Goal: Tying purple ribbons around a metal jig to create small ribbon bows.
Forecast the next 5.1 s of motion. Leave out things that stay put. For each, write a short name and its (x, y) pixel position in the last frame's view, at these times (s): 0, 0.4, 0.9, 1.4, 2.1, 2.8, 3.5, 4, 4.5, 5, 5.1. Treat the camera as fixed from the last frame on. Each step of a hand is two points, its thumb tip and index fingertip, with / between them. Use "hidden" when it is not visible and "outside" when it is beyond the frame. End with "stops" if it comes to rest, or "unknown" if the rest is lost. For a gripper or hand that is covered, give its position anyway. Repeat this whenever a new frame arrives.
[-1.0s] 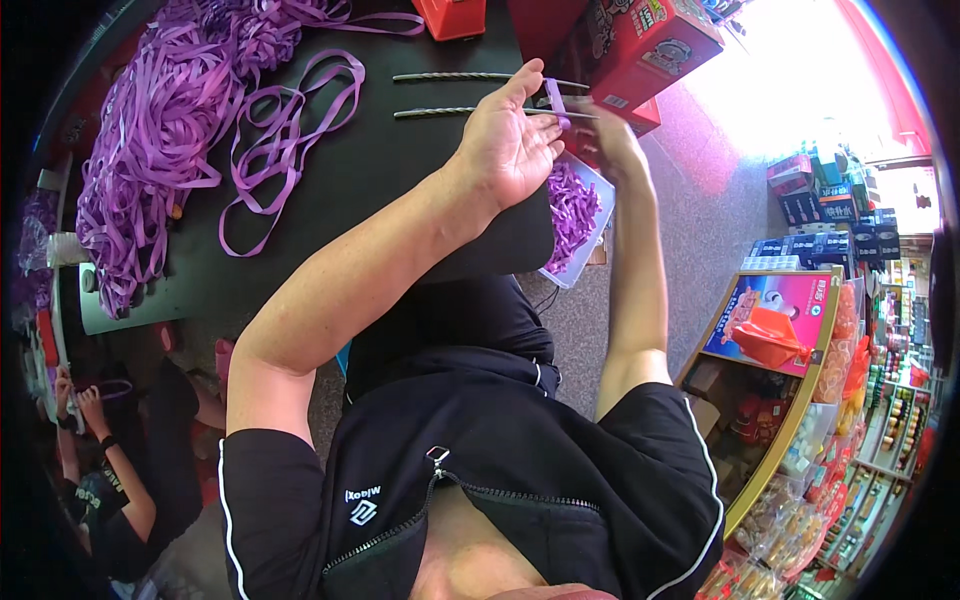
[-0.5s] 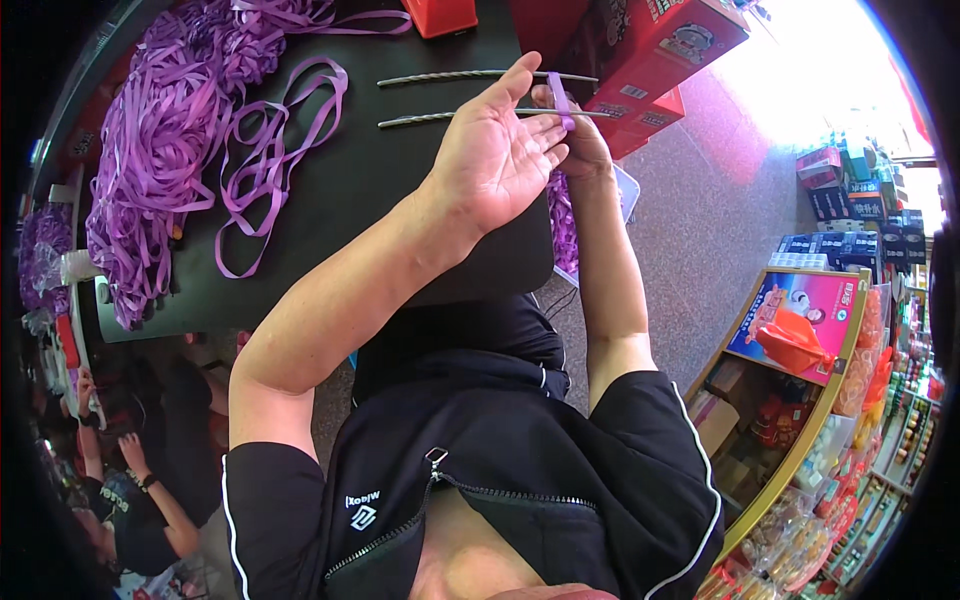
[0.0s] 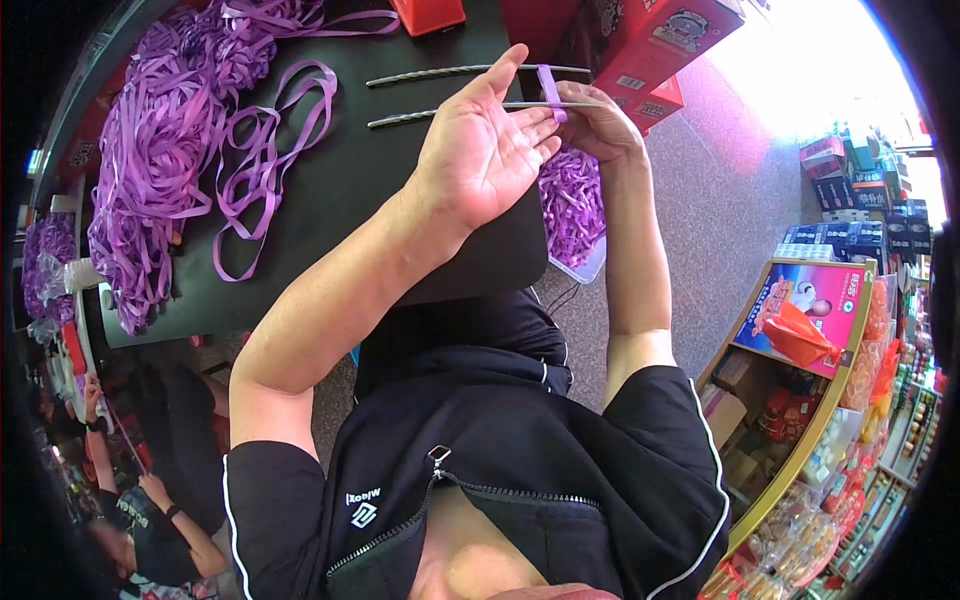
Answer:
short purple ribbon bow: (552, 94) (549, 91) (550, 92) (552, 91) (549, 91) (543, 77) (546, 81) (552, 79) (552, 87) stops
left hand: (505, 65)/(530, 50) (506, 63)/(531, 49) (507, 60)/(535, 51) (504, 60)/(535, 51) (495, 58)/(530, 50) (497, 61)/(532, 49) (498, 56)/(520, 62) (504, 56)/(525, 68) (502, 55)/(520, 69) (503, 55)/(525, 62) (502, 55)/(524, 60)
right hand: (567, 86)/(548, 90) (584, 74)/(560, 83) (598, 89)/(566, 90) (569, 89)/(559, 94) (536, 94)/(521, 96) (538, 84)/(565, 81) (552, 91)/(543, 67) (550, 91)/(547, 67) (567, 67)/(579, 65) (578, 80)/(583, 76) (579, 81)/(584, 76)

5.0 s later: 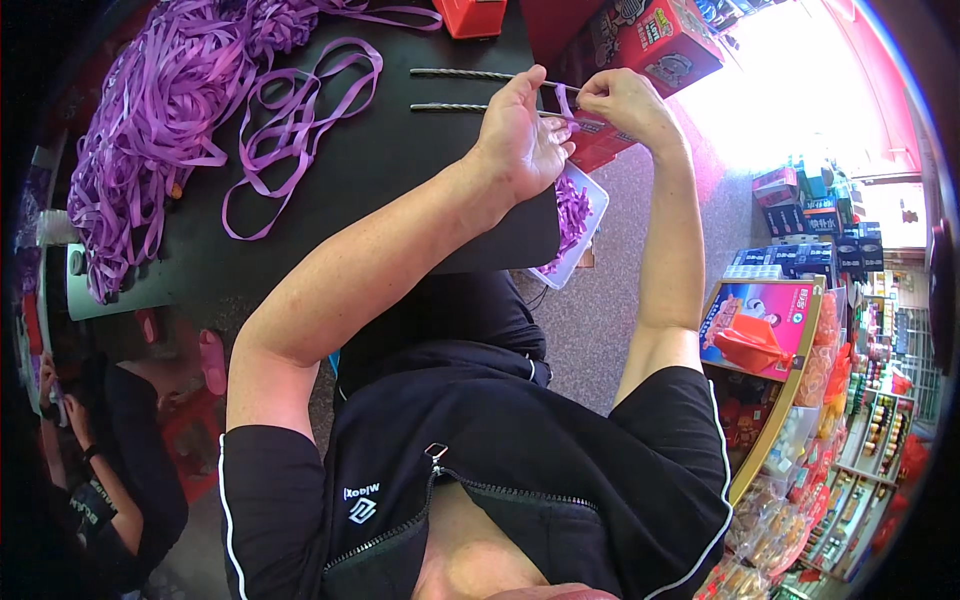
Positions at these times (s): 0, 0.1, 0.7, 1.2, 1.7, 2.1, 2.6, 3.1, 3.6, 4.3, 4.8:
right hand: (586, 101)/(588, 98) (587, 102)/(588, 99) (587, 91)/(598, 97) (580, 94)/(586, 95) (578, 93)/(581, 93) (578, 106)/(573, 112) (560, 111)/(547, 109) (555, 117)/(537, 109) (557, 109)/(576, 106) (563, 100)/(569, 91) (572, 83)/(563, 78)

